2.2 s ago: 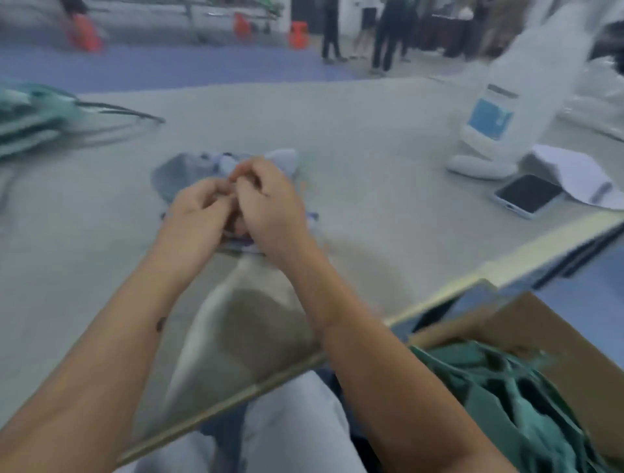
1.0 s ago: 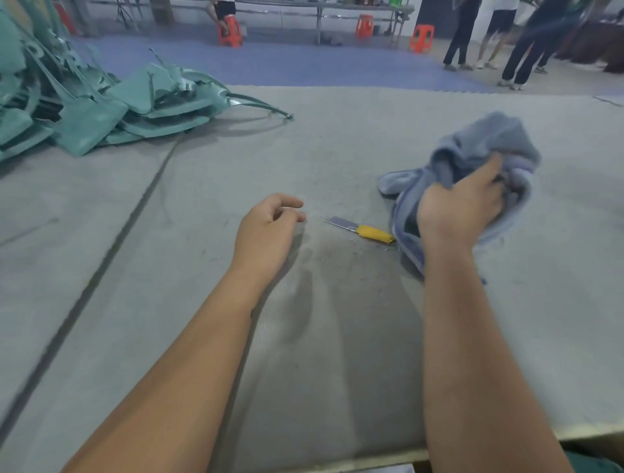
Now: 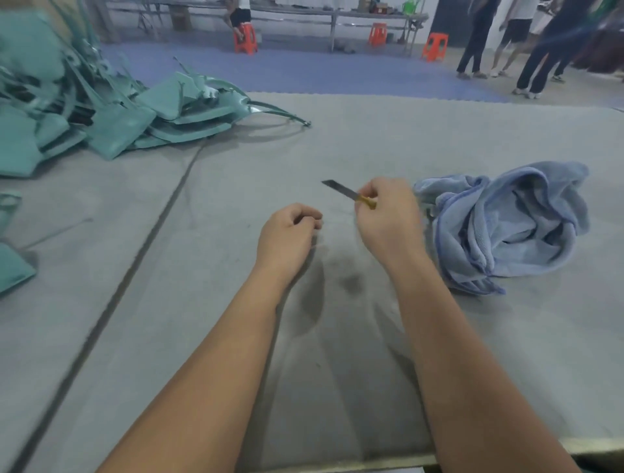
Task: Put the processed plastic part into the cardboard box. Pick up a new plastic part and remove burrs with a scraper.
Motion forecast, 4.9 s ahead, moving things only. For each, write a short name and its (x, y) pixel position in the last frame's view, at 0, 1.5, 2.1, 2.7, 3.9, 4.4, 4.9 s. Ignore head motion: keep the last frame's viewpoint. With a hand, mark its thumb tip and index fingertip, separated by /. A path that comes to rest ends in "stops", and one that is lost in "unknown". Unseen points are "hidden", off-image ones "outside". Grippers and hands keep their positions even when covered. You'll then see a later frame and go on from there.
yellow-handled scraper knife: (355, 196) (244, 198) (224, 207) (274, 178) (347, 188) (335, 192) (339, 191)
green plastic panel with curved arm: hidden (52, 230) (75, 199) (113, 195) (249, 175) (254, 171) (301, 162)
left hand: (309, 222)/(324, 220) (161, 224)/(180, 219) (169, 225)/(170, 220) (202, 202)/(224, 188) (313, 216)/(278, 165) (307, 207)/(318, 194) (228, 188)/(223, 191)
right hand: (364, 199)/(356, 198) (245, 200)/(239, 202) (216, 221)/(217, 218) (263, 179)/(257, 184) (336, 197)/(333, 204) (330, 199)/(322, 203) (334, 196)/(325, 199)

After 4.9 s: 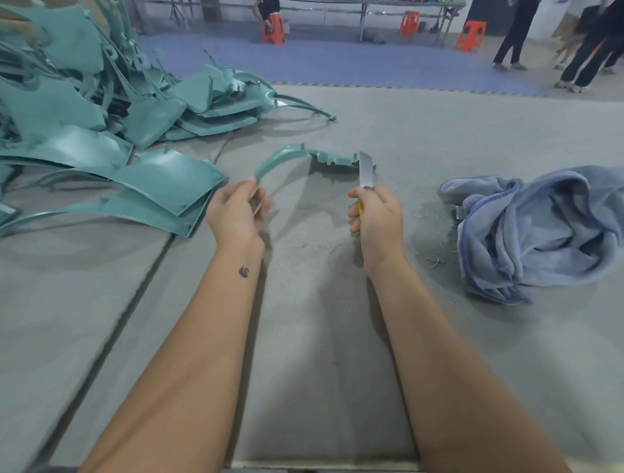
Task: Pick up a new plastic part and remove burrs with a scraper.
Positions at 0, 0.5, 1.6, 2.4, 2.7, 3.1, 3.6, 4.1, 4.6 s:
yellow-handled scraper knife: (365, 189) (369, 188) (412, 176) (359, 195) (360, 195) (398, 180) (361, 179) (319, 211) (335, 203)
green plastic panel with curved arm: (327, 158) (335, 169) (285, 163) (265, 189) (305, 213) (325, 189) (294, 181) (302, 186) (308, 192)
left hand: (254, 182)/(249, 184) (288, 191)/(298, 188) (334, 199)/(332, 225) (301, 192)/(325, 182) (273, 197)/(272, 179) (282, 184)/(247, 180) (304, 190)/(307, 188) (305, 194)/(310, 195) (304, 198)/(309, 197)
right hand: (358, 194)/(349, 197) (368, 189)/(354, 193) (402, 176)/(396, 178) (354, 184)/(334, 190) (351, 183)/(332, 184) (383, 178)/(371, 164) (357, 177)/(344, 183) (322, 203)/(322, 228) (338, 192)/(339, 214)

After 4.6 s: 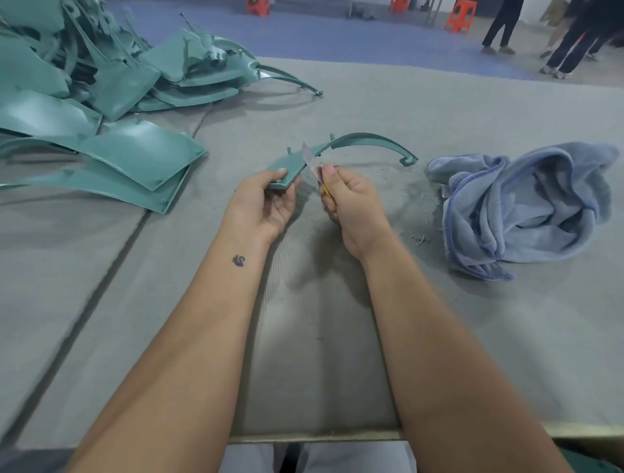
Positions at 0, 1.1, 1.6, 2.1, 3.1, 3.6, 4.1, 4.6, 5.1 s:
yellow-handled scraper knife: (319, 178) (320, 176) (326, 171) (307, 174) (321, 169) (364, 163) (344, 165) (326, 168) (371, 168)
green plastic panel with curved arm: (291, 166) (280, 151) (290, 163) (281, 163) (271, 163) (270, 167) (257, 155) (266, 166) (260, 166)
left hand: (286, 173)/(291, 172) (287, 168)/(288, 165) (287, 173)/(294, 169) (286, 173)/(289, 170) (287, 172)/(283, 167) (277, 176)/(280, 173) (258, 160)/(267, 162) (267, 174)/(270, 169) (259, 175)/(264, 172)
right hand: (322, 167)/(322, 189) (321, 170)/(317, 187) (327, 163)/(326, 182) (317, 169)/(321, 192) (326, 168)/(323, 188) (364, 162)/(355, 172) (348, 156)/(337, 170) (330, 162)/(325, 184) (373, 169)/(364, 176)

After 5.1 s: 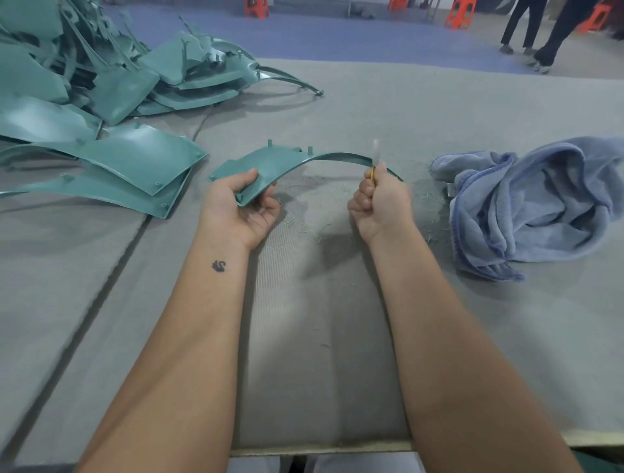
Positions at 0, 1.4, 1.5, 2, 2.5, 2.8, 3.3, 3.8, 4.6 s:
yellow-handled scraper knife: (374, 168) (330, 178) (328, 179) (354, 165) (383, 163) (432, 153) (410, 154) (374, 165) (398, 157)
green plastic panel with curved arm: (261, 168) (225, 207) (222, 207) (215, 209) (223, 204) (222, 198) stops
left hand: (261, 178)/(265, 174) (310, 186)/(309, 171) (309, 183)/(308, 168) (301, 185)/(307, 171) (313, 196)/(326, 185) (304, 185)/(314, 162) (306, 192)/(312, 170) (310, 201)/(317, 178) (304, 191)/(311, 168)
right hand: (377, 168)/(368, 176) (332, 165)/(338, 196) (331, 167)/(339, 196) (361, 159)/(356, 175) (386, 161)/(377, 178) (423, 151)/(415, 174) (416, 155)/(397, 163) (380, 162)/(378, 175) (403, 161)/(396, 175)

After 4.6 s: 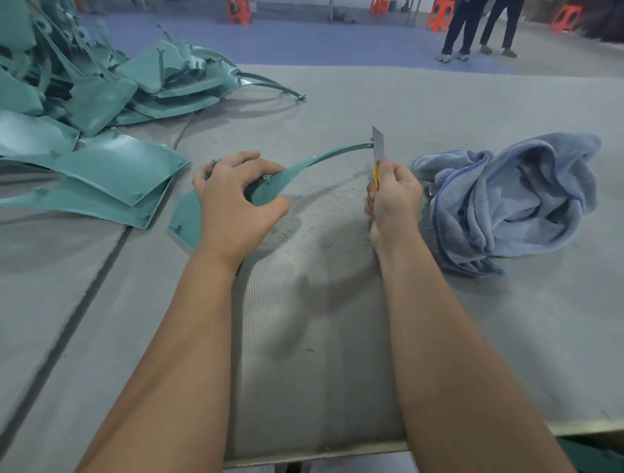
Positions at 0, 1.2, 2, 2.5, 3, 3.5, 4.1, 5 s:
yellow-handled scraper knife: (377, 160) (319, 180) (416, 147) (369, 151) (334, 165) (371, 143) (333, 157) (340, 165)
green plastic panel with curved arm: (199, 208) (203, 214) (279, 183) (236, 170) (283, 190) (304, 157) (298, 196) (269, 158)
left hand: (284, 197)/(290, 174) (292, 206)/(298, 185) (310, 174)/(302, 157) (203, 136)/(224, 154) (240, 168)/(201, 151) (280, 163)/(294, 156) (248, 145)/(298, 158) (260, 175)/(260, 166)
right hand: (383, 163)/(376, 177) (325, 173)/(323, 191) (409, 133)/(394, 135) (365, 150)/(350, 153) (326, 171)/(323, 185) (364, 140)/(350, 146) (328, 147)/(311, 158) (345, 158)/(328, 173)

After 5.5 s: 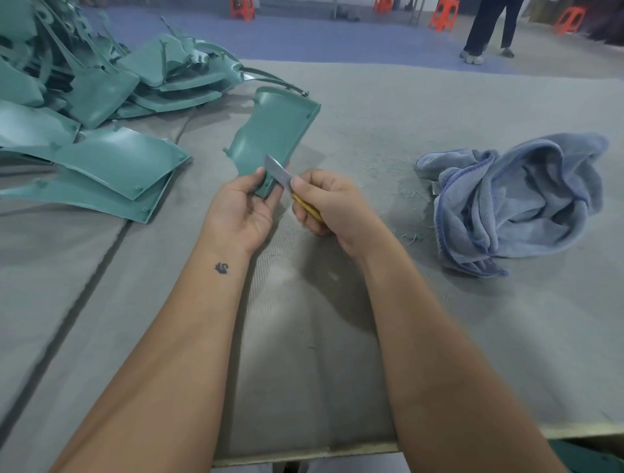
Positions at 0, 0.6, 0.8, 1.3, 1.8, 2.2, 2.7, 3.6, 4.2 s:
yellow-handled scraper knife: (292, 188) (283, 199) (285, 198) (321, 164) (351, 152) (342, 159) (338, 164) (297, 187) (304, 176)
green plastic panel with curved arm: (272, 137) (275, 141) (275, 141) (275, 147) (280, 150) stops
left hand: (267, 171)/(277, 159) (264, 173)/(278, 163) (268, 174)/(280, 164) (261, 178)/(274, 167) stops
right hand: (291, 181)/(294, 197) (288, 191)/(287, 206) (292, 191)/(290, 204) (327, 167)/(320, 180) (342, 156)/(353, 164) (348, 153)/(328, 166) (341, 162)/(333, 182) (310, 184)/(311, 207) (315, 178)/(314, 201)

